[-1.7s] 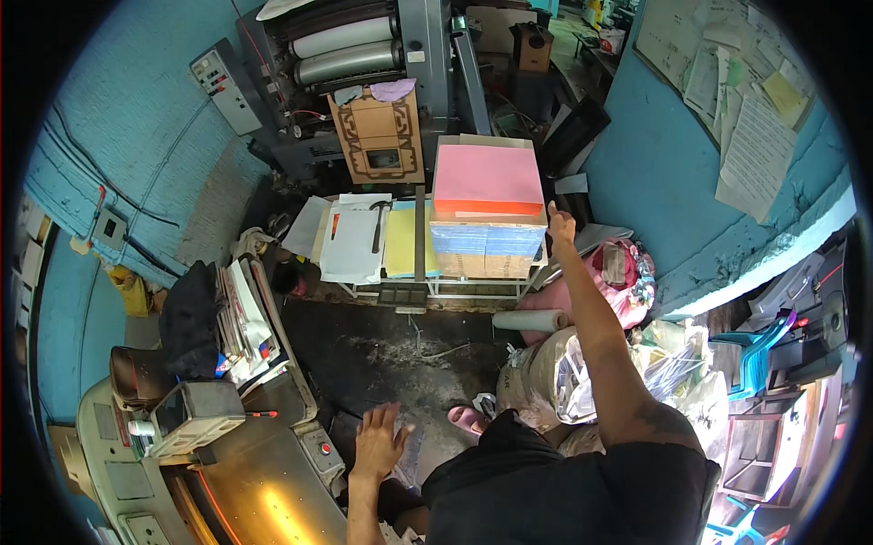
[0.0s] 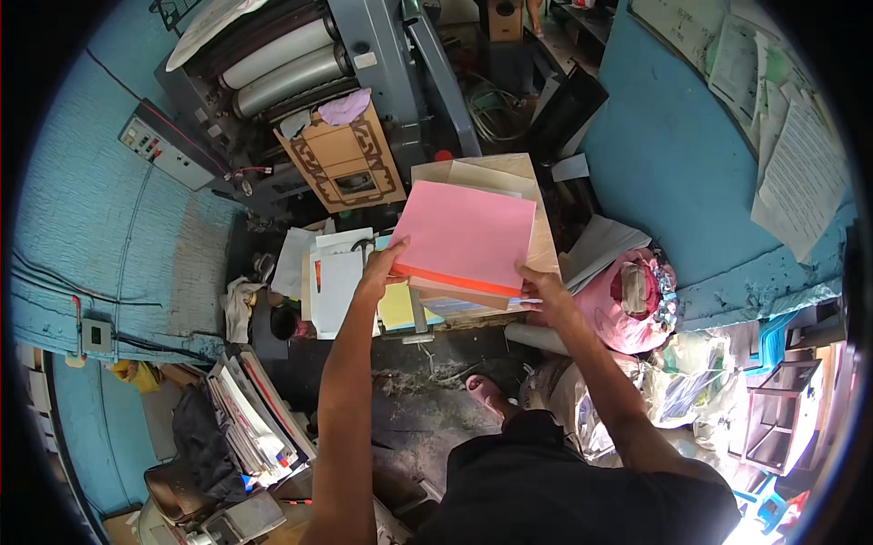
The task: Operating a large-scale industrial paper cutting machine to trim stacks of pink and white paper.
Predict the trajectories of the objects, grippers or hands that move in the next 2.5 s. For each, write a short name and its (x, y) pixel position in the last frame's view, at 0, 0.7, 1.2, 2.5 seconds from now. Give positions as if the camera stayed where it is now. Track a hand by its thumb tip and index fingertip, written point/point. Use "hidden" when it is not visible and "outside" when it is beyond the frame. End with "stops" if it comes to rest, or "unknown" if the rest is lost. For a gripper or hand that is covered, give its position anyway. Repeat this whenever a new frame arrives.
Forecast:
left hand: (407, 237)/(407, 250) (425, 233)/(417, 250) (425, 229)/(417, 243) (424, 264)/(402, 250)
right hand: (517, 266)/(519, 280) (459, 329)/(460, 289) (516, 302)/(497, 292) (547, 254)/(540, 221)

